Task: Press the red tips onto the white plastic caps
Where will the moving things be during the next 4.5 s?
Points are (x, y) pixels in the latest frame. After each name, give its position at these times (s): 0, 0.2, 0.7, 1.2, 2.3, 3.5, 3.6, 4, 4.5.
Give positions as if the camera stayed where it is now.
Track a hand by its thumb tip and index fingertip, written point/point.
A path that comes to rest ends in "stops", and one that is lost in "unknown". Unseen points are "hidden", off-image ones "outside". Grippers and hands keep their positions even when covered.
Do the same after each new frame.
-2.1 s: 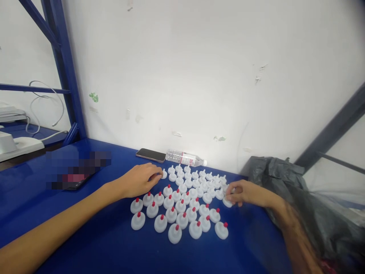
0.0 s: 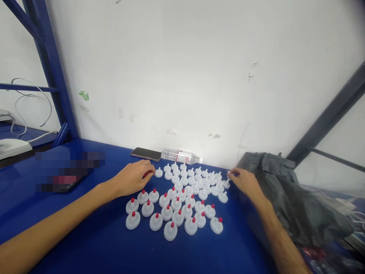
white plastic cap: (231, 176) (230, 177) (233, 186) (233, 186) (229, 183) (228, 184) (228, 184) (228, 184) hidden
left hand: (152, 173)/(154, 176) (151, 175)/(154, 176) (151, 180)/(152, 181) (151, 180)/(153, 180) (153, 174)/(155, 177) (153, 175)/(159, 172) (155, 174)/(161, 168) (162, 175)/(165, 175) (174, 187)/(173, 193)
right hand: (229, 173)/(229, 175) (228, 174)/(228, 178) (229, 173)/(229, 178) (231, 173)/(233, 178) (230, 172)/(231, 178) (231, 165)/(230, 172) (231, 164)/(230, 170) (236, 159)/(236, 154) (204, 169)/(198, 166)

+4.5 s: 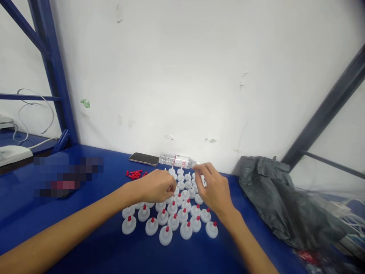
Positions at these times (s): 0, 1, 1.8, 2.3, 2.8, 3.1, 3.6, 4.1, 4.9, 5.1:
white plastic cap: (169, 198) (217, 168) (227, 197) (224, 201) stops
white plastic cap: (178, 200) (178, 200) (178, 200) (178, 200) (175, 189) (172, 189) (181, 188) (215, 169) (207, 203) (207, 203)
left hand: (170, 192)/(169, 197) (163, 170)/(157, 177) (157, 184)/(156, 188) (176, 194)/(181, 195) (174, 184)/(174, 184) (174, 181)/(175, 182) (176, 186)/(174, 190) (158, 182)/(155, 186) (152, 185)/(151, 188) (154, 184)/(152, 187)
right hand: (198, 173)/(193, 170) (215, 168)/(214, 164) (226, 194)/(229, 196) (217, 169)/(220, 178) (188, 183)/(193, 196) (185, 185)/(183, 184) (176, 194)/(172, 183) (213, 169)/(214, 168) (207, 197)/(207, 196) (205, 207)/(203, 205)

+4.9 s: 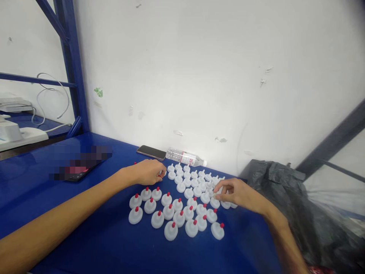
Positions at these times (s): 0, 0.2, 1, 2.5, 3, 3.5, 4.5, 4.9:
white plastic cap: (212, 216) (211, 215) (210, 183) (225, 189) (214, 213) stops
white plastic cap: (201, 210) (201, 210) (201, 210) (201, 210) (201, 210) (201, 185) (223, 174) (206, 201)
left hand: (158, 178)/(158, 181) (161, 178)/(159, 180) (176, 169)/(175, 172) (171, 178)/(166, 180) (166, 182)/(164, 183) (185, 181)/(182, 180) (180, 165)/(169, 175) (166, 185)/(166, 185)
right hand: (215, 196)/(215, 196) (213, 207)/(210, 204) (210, 181)/(208, 181) (221, 183)/(223, 185) (209, 208)/(206, 203) (202, 184)/(201, 183) (219, 172)/(220, 172) (206, 201)/(207, 202)

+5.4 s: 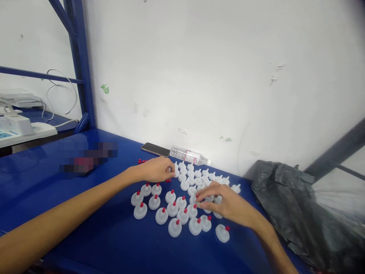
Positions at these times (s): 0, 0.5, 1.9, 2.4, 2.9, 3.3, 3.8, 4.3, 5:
white plastic cap: (194, 200) (196, 187) (195, 179) (208, 193) (198, 201) stops
white plastic cap: (192, 211) (192, 211) (192, 211) (192, 211) (192, 211) (192, 210) (193, 188) (195, 187) (230, 171)
left hand: (174, 175)/(171, 179) (191, 184)/(186, 186) (195, 172)/(180, 178) (170, 174)/(168, 175) (169, 175)/(168, 175) (171, 168)/(168, 174) (188, 174)/(180, 179) (194, 185)/(188, 185) (179, 156)/(167, 164)
right hand: (199, 205)/(197, 203) (197, 189)/(199, 190) (198, 182)/(190, 170) (209, 184)/(211, 188) (201, 195)/(200, 199) (196, 209)/(194, 206) (195, 189)/(196, 186) (192, 191)/(194, 179) (227, 170)/(228, 168)

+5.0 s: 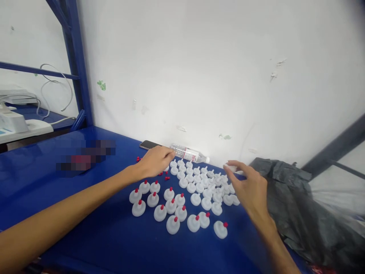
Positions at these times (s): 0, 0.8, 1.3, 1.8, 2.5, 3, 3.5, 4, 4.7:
white plastic cap: (229, 168) (187, 194) stops
white plastic cap: (180, 200) (180, 200) (179, 199) (190, 183) (191, 173) (189, 177) (177, 187) stops
white plastic cap: (169, 195) (169, 195) (169, 195) (169, 195) (169, 195) (169, 195) (169, 195) (169, 195) (188, 183)
left hand: (177, 153)/(166, 162) (168, 178)/(170, 179) (175, 166)/(172, 171) (190, 181)/(184, 181) (188, 166)/(176, 170) (171, 171)/(167, 173) (167, 179)/(168, 178) (179, 184)/(163, 182) (190, 177)/(179, 183)
right hand: (226, 167)/(227, 165) (189, 192)/(185, 189) (183, 204)/(174, 200) (193, 189)/(192, 179) (197, 180)/(191, 173) (196, 184)/(187, 175) (184, 196)/(175, 182) (189, 190)/(178, 189) (187, 188)/(185, 174)

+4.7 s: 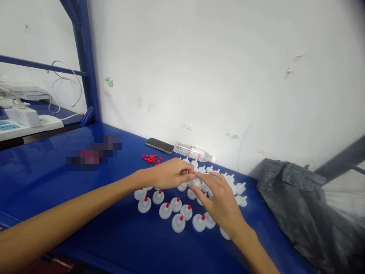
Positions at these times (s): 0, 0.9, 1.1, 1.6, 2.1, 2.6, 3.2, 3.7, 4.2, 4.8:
white plastic cap: (194, 183) (235, 190) (237, 213) (235, 213) (235, 213) (235, 213) (235, 213) (235, 213) hidden hidden
white plastic cap: (159, 184) (159, 184) (159, 184) (164, 183) (193, 183) (220, 192) (250, 202) (243, 212) (244, 216) (244, 216)
white plastic cap: (225, 233) (225, 233) (225, 233) (225, 233) (225, 233) (225, 233) (225, 233) (225, 233) (231, 208) (203, 184)
left hand: (196, 177)/(185, 182) (170, 174)/(168, 174) (172, 172)/(170, 171) (164, 181)/(154, 174) (195, 177)/(181, 183) (195, 163)/(178, 164) (177, 172)/(170, 175) (174, 171)/(170, 174) (184, 164)/(180, 169) (196, 185)/(197, 183)
right hand: (193, 187)/(191, 173) (234, 185)/(233, 190) (238, 206)/(236, 210) (232, 179)/(231, 186) (193, 187)/(191, 177) (219, 175)/(216, 166) (246, 196)/(248, 199) (249, 207)/(243, 200) (227, 205)/(228, 208) (202, 187)/(203, 177)

